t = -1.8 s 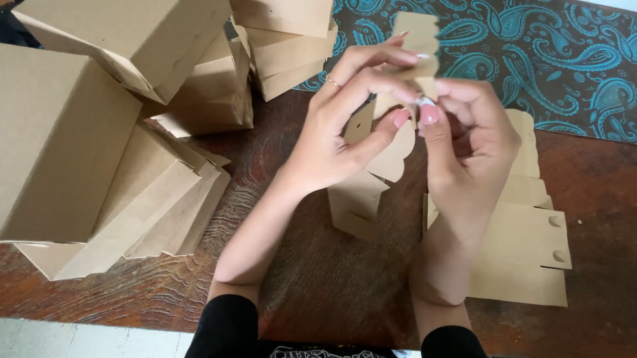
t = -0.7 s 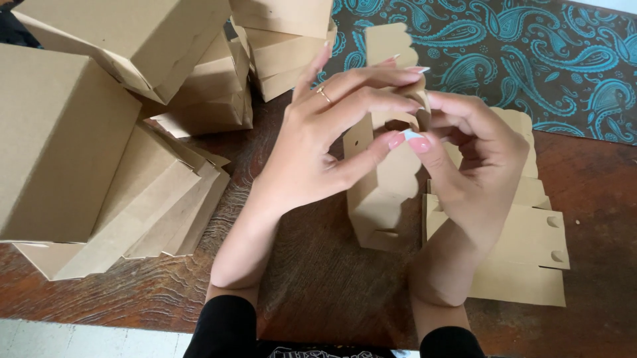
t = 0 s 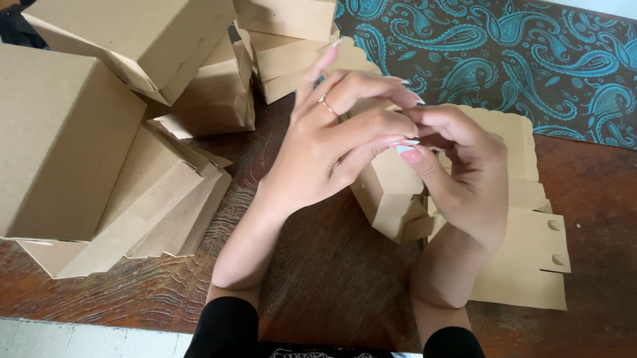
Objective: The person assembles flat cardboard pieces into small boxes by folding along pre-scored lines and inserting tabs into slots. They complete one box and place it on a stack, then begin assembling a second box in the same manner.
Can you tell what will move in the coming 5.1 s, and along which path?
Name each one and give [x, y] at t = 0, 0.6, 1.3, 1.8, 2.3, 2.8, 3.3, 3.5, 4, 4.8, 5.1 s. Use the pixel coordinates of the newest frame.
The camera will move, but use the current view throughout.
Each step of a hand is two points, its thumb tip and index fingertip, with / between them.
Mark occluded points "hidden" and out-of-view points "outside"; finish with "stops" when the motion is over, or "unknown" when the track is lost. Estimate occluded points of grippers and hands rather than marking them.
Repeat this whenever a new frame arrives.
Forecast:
partly folded brown cardboard box: [388, 164] [387, 171] [378, 165] [368, 165] [362, 167] [370, 171] [370, 171] [373, 171] [373, 171] [469, 111] [478, 102]
left hand: [397, 129]/[412, 133] [402, 145]/[413, 142] [417, 157]/[423, 111] [401, 139]/[397, 131] [377, 119]/[375, 112] [384, 123]/[394, 118] [384, 127]/[398, 98] [395, 145]/[404, 98] [403, 150]/[415, 119] [417, 226]/[443, 96] [407, 168]/[447, 89]
right hand: [405, 145]/[407, 122] [437, 126]/[417, 132] [416, 136]/[398, 100] [390, 138]/[391, 108] [380, 145]/[370, 130] [384, 145]/[388, 137] [391, 144]/[386, 133] [397, 137]/[394, 139] [395, 152]/[413, 176] [580, 107]/[547, 127] [588, 101]/[563, 113]

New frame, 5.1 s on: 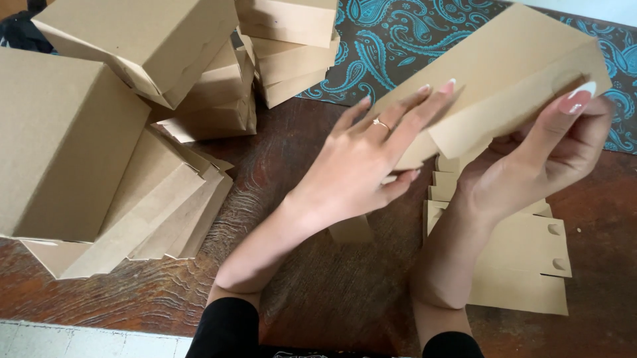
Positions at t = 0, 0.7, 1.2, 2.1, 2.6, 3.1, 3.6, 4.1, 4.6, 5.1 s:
partly folded brown cardboard box: [473, 104] [437, 114] [420, 104] [429, 104] [412, 112] [418, 117] [420, 116] [421, 119] [419, 127] [402, 142]
left hand: [405, 169]/[442, 92] [394, 153]/[402, 70] [392, 143]/[385, 53] [378, 114]/[352, 124] [371, 99]/[350, 121] [373, 96]/[361, 117] [376, 98]/[370, 111] [391, 93]/[364, 75] [401, 109]/[409, 55] [392, 156]/[398, 129]
right hand: [578, 102]/[555, 114] [517, 83]/[551, 55] [411, 113]/[412, 108] [461, 92]/[456, 98] [398, 117]/[399, 117] [405, 122]/[404, 141] [401, 117]/[402, 108] [406, 124]/[403, 105] [406, 130]/[403, 109] [430, 100]/[450, 93]

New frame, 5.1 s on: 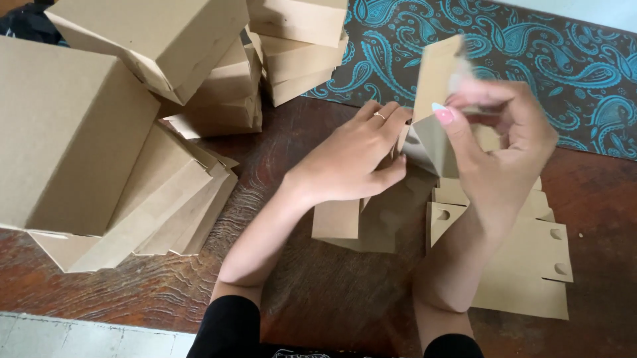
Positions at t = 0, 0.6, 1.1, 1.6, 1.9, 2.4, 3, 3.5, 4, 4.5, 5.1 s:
partly folded brown cardboard box: [413, 144] [416, 114] [409, 96] [405, 67] [407, 72] [377, 82] [379, 106] [390, 98] [409, 94] [385, 85] [385, 81]
left hand: [401, 157]/[408, 131] [377, 125]/[388, 65] [354, 90]/[346, 56] [344, 60]/[339, 49] [356, 57]/[340, 59] [386, 79]/[395, 94] [378, 81]/[382, 97] [390, 84]/[350, 100] [406, 105]/[410, 91] [404, 115]/[408, 80] [385, 97]/[385, 60]
right hand: [443, 103]/[464, 96] [419, 96]/[409, 72] [430, 88]/[424, 76] [444, 102]/[480, 53] [439, 93]/[489, 43] [387, 129]/[424, 55] [444, 141]/[441, 96] [483, 85]/[485, 95] [470, 92]/[468, 97] [429, 93]/[428, 99] [423, 88]/[422, 94]

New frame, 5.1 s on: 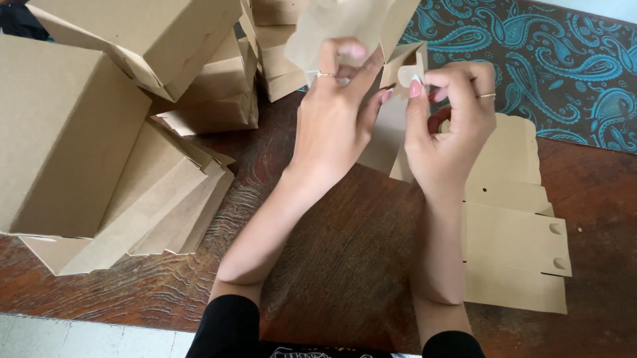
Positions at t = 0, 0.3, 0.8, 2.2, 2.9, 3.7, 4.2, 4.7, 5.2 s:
partly folded brown cardboard box: [383, 75] [378, 79] [377, 85] [349, 87] [343, 81] [343, 82] [349, 111] [350, 121] [335, 117]
left hand: [384, 92]/[383, 53] [348, 112]/[378, 60] [397, 110]/[384, 62] [413, 101]/[402, 36] [383, 76]/[410, 37] [396, 77]/[405, 37] [360, 95]/[390, 51] [361, 80]/[392, 40] [349, 85]/[378, 33]
right hand: [423, 82]/[422, 89] [426, 80]/[424, 93] [422, 83]/[425, 98] [421, 88]/[423, 85] [403, 92]/[422, 82] [412, 86]/[421, 77] [400, 104]/[418, 77] [414, 105]/[416, 76] [384, 121]/[385, 69]

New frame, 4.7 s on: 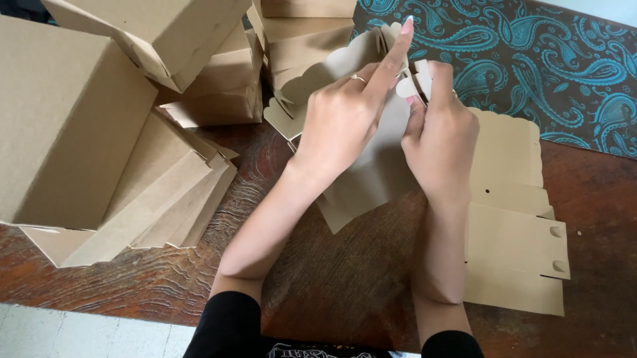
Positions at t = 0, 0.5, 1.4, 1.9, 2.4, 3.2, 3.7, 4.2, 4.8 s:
partly folded brown cardboard box: [358, 119] [344, 115] [442, 68] [389, 54] [404, 56] [502, 52] [493, 39] [473, 39] [395, 43]
left hand: [371, 77]/[406, 37] [360, 82]/[393, 29] [400, 99]/[361, 6] [314, 32]/outside [305, 35]/[316, 15] [385, 61]/[384, 29] [404, 77]/[374, 91] [404, 81]/[380, 99] [397, 80]/[374, 101]
right hand: [424, 104]/[428, 74] [394, 120]/[397, 66] [510, 70]/[511, 106] [382, 129]/[464, 69] [340, 137]/[349, 130] [414, 94]/[408, 109] [423, 85]/[417, 91] [429, 78]/[425, 89] [413, 93]/[427, 62]

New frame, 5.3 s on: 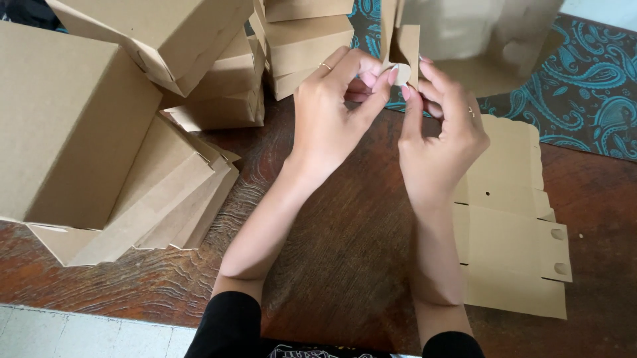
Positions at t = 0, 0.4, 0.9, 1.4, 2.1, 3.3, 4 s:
partly folded brown cardboard box: [458, 45] [452, 46] [446, 46] [449, 43] [452, 46] [450, 51] [402, 119]
left hand: [391, 73]/[379, 85] [390, 71]/[382, 87] [391, 66]/[384, 89] [388, 77]/[377, 98] [400, 86]/[400, 49] [382, 74]/[359, 4] [407, 144]/[406, 55]
right hand: [413, 84]/[425, 66] [409, 85]/[421, 67] [406, 88]/[418, 72] [408, 90]/[415, 74] [402, 99]/[408, 85] [518, 65]/[533, 34] [481, 104]/[453, 87]

